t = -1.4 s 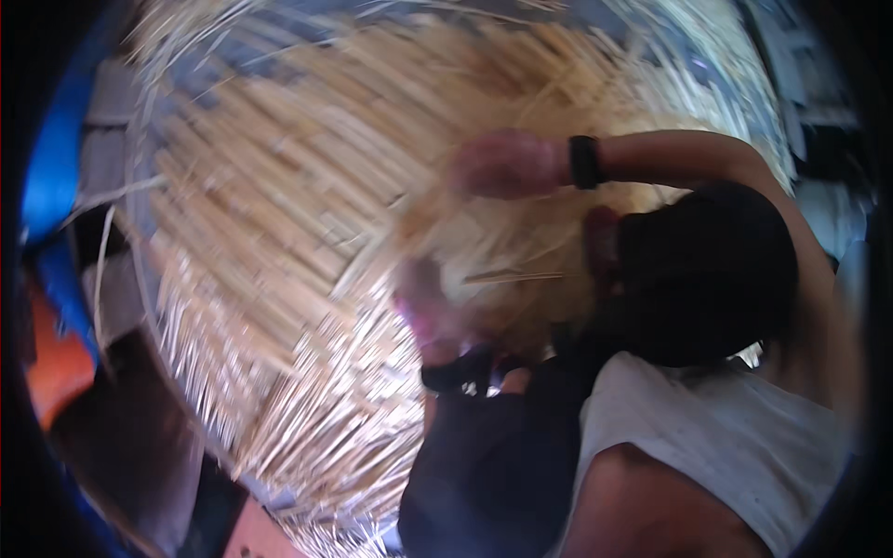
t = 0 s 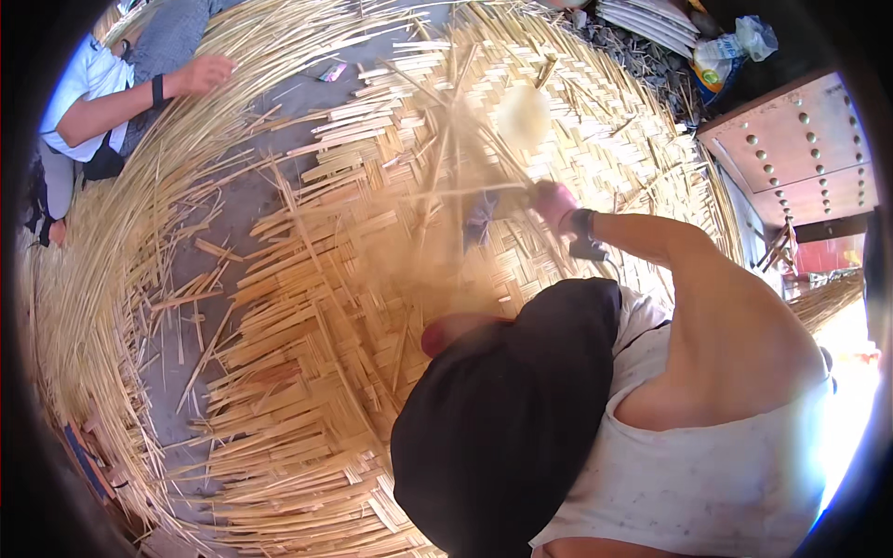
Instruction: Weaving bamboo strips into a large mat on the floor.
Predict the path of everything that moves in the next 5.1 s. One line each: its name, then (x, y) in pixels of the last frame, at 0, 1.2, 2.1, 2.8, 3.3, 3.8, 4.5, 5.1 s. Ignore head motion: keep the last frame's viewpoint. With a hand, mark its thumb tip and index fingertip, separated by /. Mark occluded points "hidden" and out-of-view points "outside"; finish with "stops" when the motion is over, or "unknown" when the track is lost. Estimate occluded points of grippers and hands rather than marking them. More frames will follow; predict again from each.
long bamboo strip: (453, 191) (351, 389) (356, 478) (380, 519) (399, 518) (404, 524) (386, 413) (386, 413)
short flat bamboo strip: hidden hidden hidden hidden hidden hidden (283, 198) (301, 148)
left hand: (301, 196)/(285, 179) (428, 460)/(416, 456) outside/(313, 552) (353, 509)/(349, 499) (378, 523)/(369, 510) (377, 509)/(371, 497) (436, 458)/(452, 445) (396, 485)/(398, 474)
right hand: (536, 203)/(532, 188) (372, 216)/(374, 212) (284, 406)/(254, 433) (333, 445)/(326, 450) (373, 479)/(367, 474) (384, 482)/(372, 477) (315, 280)/(304, 278) (342, 176)/(336, 172)

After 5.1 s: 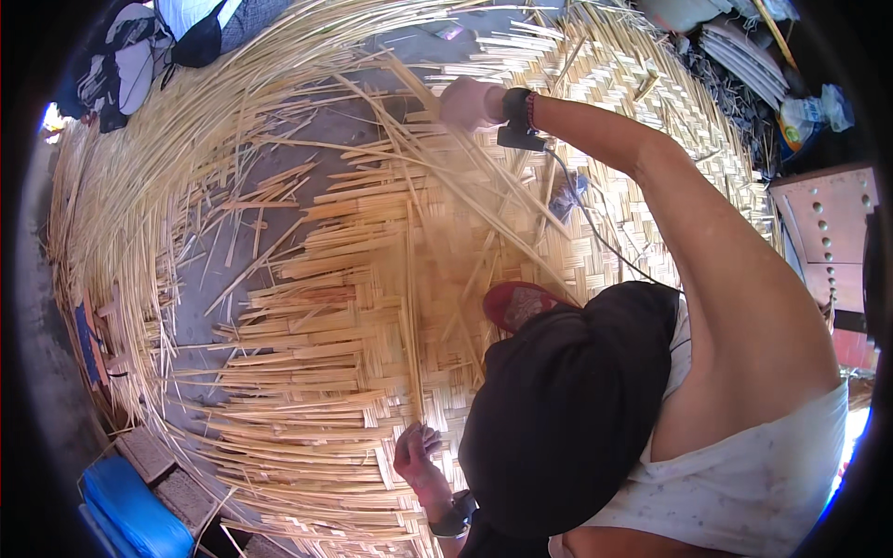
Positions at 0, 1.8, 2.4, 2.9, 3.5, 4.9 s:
short flat bamboo strip: (417, 88) (377, 445) (363, 448) (324, 374) (317, 385) hidden
left hand: (413, 435)/(419, 425) (376, 438)/(372, 426) (364, 435)/(357, 425) (321, 383)/(319, 390) (320, 388)/(322, 391) (351, 429)/(337, 430)
right hand: (448, 126)/(441, 121) (416, 385)/(417, 384) (390, 395)/(393, 382) (348, 332)/(351, 321) (353, 333)/(355, 321) (360, 370)/(361, 356)

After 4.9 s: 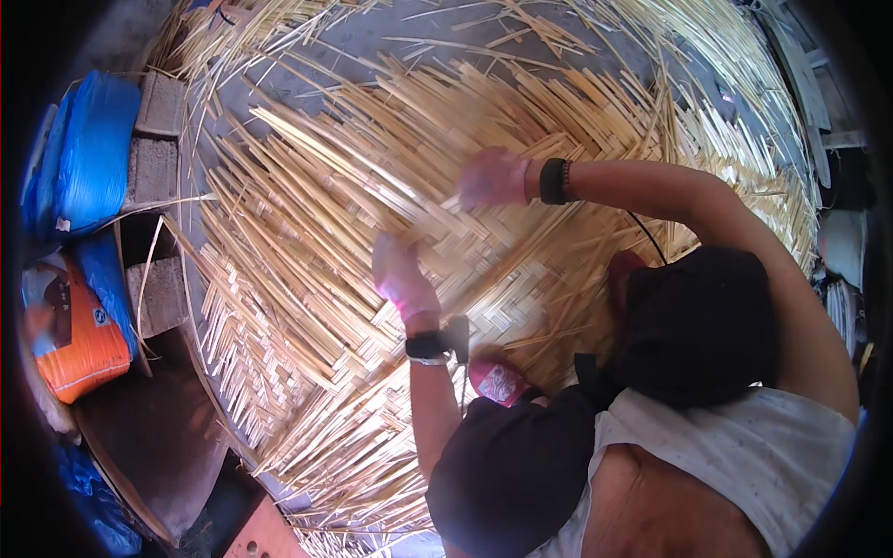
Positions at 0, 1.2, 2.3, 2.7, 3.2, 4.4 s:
left hand: (409, 237)/(396, 226) (481, 179)/(472, 195) (479, 196)/(471, 182) (489, 231)/(463, 200) (531, 165)/(519, 145) (496, 159)/(492, 160)
right hand: (476, 200)/(484, 192) (497, 154)/(498, 144) (527, 152)/(523, 140) (523, 154)/(529, 141) (523, 121)/(526, 109) (520, 147)/(522, 127)

